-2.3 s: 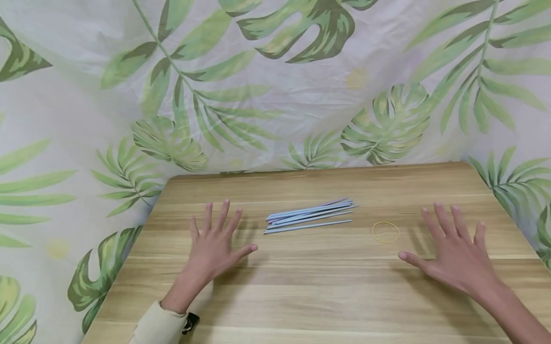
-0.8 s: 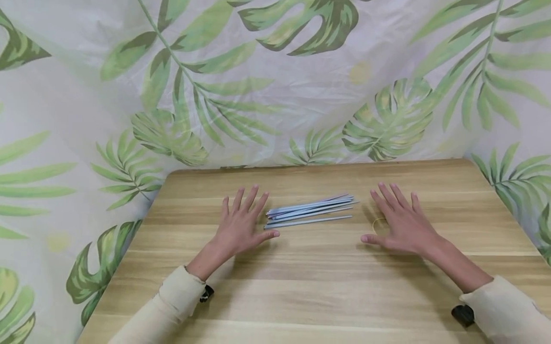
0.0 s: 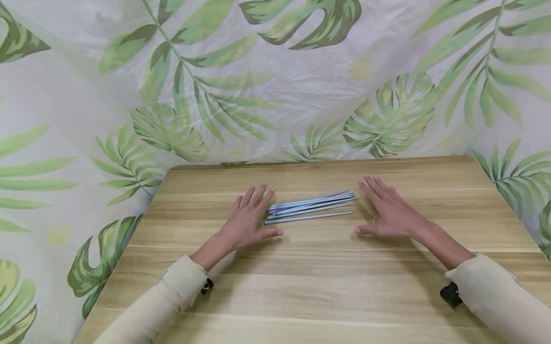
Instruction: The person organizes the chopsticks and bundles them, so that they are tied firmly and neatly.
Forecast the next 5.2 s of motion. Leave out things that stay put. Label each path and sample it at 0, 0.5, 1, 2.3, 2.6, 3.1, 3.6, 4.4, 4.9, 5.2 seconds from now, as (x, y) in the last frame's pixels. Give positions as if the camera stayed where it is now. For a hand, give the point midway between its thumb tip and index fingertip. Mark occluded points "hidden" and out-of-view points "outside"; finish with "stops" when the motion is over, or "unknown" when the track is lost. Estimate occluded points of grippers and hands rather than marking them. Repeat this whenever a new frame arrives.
bundle of light blue chopsticks: (310, 206) (310, 206) (313, 207) (316, 213) (316, 215) (315, 219) (316, 221) stops
left hand: (268, 209) (272, 207) (277, 205) (280, 212) (280, 213) (280, 217) stops
right hand: (346, 204) (337, 202) (328, 199) (329, 210) (330, 213) (332, 220) stops

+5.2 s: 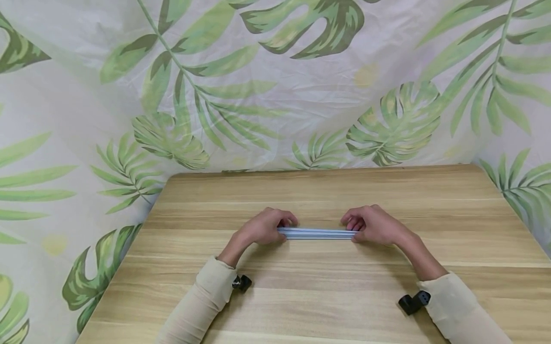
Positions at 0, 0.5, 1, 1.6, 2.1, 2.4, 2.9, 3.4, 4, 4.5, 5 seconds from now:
bundle of light blue chopsticks: (319, 233) (320, 232) (320, 231) (321, 225) (322, 221) (323, 215) (323, 209) (324, 202) (331, 198) stops
left hand: (281, 230) (282, 230) (281, 230) (281, 229) (282, 222) (284, 218) (285, 213) (288, 206) (300, 199) stops
right hand: (336, 231) (336, 232) (337, 232) (337, 228) (337, 223) (337, 218) (338, 210) (336, 204) stops

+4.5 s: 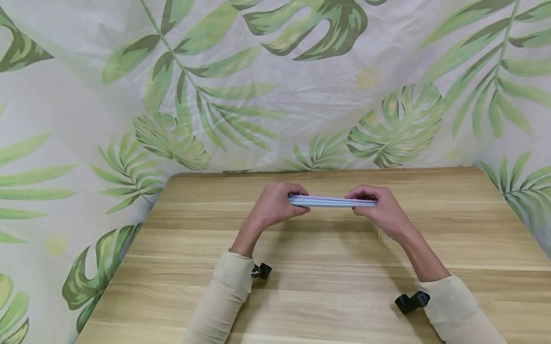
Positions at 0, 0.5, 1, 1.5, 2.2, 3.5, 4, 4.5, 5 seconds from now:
right hand: (339, 204) (338, 203) (339, 202) (335, 205) (338, 202) (344, 190) (342, 195) (339, 198) (358, 203)

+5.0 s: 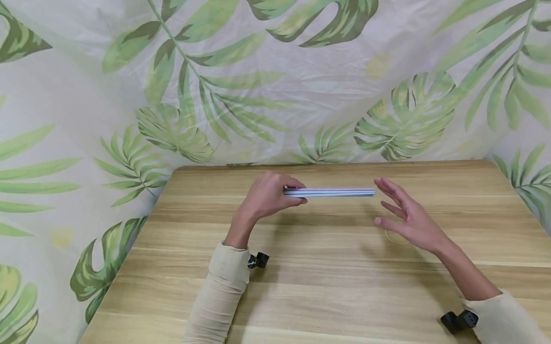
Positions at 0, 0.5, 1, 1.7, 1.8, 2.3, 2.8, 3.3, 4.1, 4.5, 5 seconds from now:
yellow rubber band: (397, 234) (397, 234) (397, 234) (397, 234) (397, 234) (400, 234) (400, 237) (401, 233) (384, 198) (380, 187) (371, 193)
right hand: (366, 198) (383, 210) (386, 219) (384, 222) (384, 223) (383, 225) (383, 225) (386, 216) (374, 185) (365, 179) (362, 191)

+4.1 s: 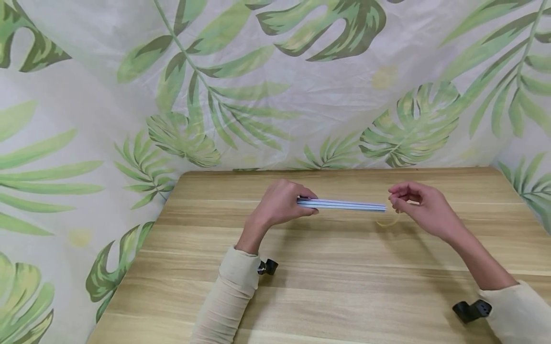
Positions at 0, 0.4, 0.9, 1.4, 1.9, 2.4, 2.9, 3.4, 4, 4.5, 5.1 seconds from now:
bundle of light blue chopsticks: (341, 204) (342, 202) (339, 200) (337, 196) (337, 195) (337, 195) (336, 195) (335, 200) (337, 194) (344, 196) (343, 195)
yellow rubber band: (387, 212) (383, 202) (374, 205) (369, 206) (373, 209) (373, 209) (367, 212) (360, 221) (372, 220) (366, 220) (379, 214)
right hand: (379, 197) (370, 191) (366, 203) (359, 213) (361, 211) (360, 213) (351, 222) (344, 223) (355, 214) (349, 217) (363, 206)

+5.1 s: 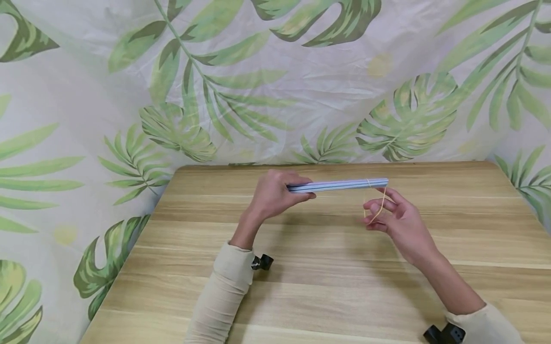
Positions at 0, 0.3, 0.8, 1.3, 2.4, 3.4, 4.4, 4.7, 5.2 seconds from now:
bundle of light blue chopsticks: (338, 185) (337, 189) (336, 194) (340, 198) (338, 189) (335, 188) (337, 181) (337, 183) (336, 189)
yellow rubber band: (375, 204) (375, 204) (379, 204) (375, 210) (370, 202) (362, 207) (368, 203) (374, 200) (377, 204)
right hand: (359, 196) (358, 196) (362, 198) (353, 207) (360, 208) (343, 213) (352, 202) (358, 197) (360, 198)

